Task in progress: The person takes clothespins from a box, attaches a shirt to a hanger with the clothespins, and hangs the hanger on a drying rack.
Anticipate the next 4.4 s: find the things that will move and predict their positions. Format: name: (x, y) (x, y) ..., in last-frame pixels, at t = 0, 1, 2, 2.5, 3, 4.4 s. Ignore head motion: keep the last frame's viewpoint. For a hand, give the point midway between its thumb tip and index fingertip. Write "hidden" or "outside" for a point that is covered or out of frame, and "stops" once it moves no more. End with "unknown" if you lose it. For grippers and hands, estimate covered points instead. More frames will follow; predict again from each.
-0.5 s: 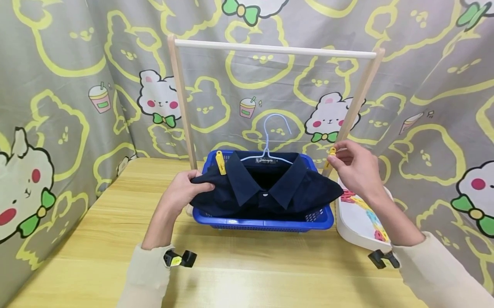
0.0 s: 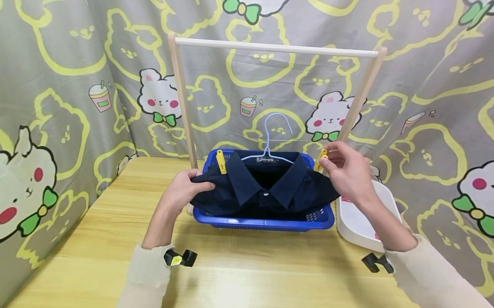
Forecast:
yellow clothespin: (320, 161) (316, 165) (313, 167) stops
right hand: (324, 156) (319, 161) (317, 161) (317, 162) (315, 164) (316, 157)

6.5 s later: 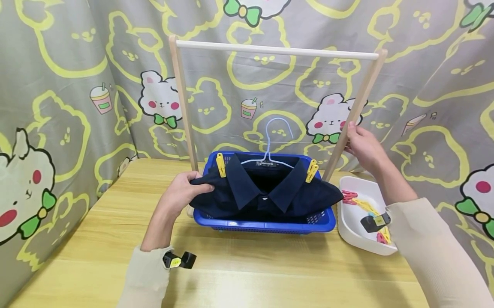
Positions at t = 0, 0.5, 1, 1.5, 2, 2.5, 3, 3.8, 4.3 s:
navy collared shirt: (266, 193) (266, 194) (265, 192) (265, 192) (266, 191) (265, 184) (264, 167) (259, 147) (262, 148)
light blue hanger: (267, 155) (267, 155) (267, 154) (266, 153) (269, 153) (272, 140) (271, 107) (264, 67) (270, 69)
yellow clothespin: (312, 171) (312, 171) (311, 170) (311, 169) (314, 171) (316, 162) (317, 130) (310, 87) (314, 88)
yellow clothespin: (221, 165) (221, 165) (220, 164) (220, 164) (223, 162) (225, 147) (221, 117) (214, 82) (221, 84)
left hand: (207, 189) (208, 189) (207, 188) (208, 187) (209, 185) (209, 169) (206, 141) (204, 103) (210, 110)

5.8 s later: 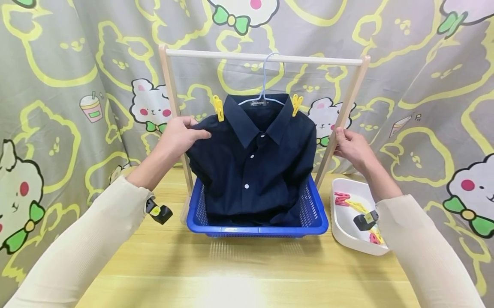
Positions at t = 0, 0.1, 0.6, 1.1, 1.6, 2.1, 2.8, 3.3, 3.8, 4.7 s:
left hand: (204, 134) (204, 134) (190, 123) (176, 149) (162, 176) (161, 170) (161, 176) (162, 177) (162, 179) (162, 181)
right hand: (336, 131) (336, 130) (336, 131) (335, 138) (337, 157) (341, 166) (340, 178) stops

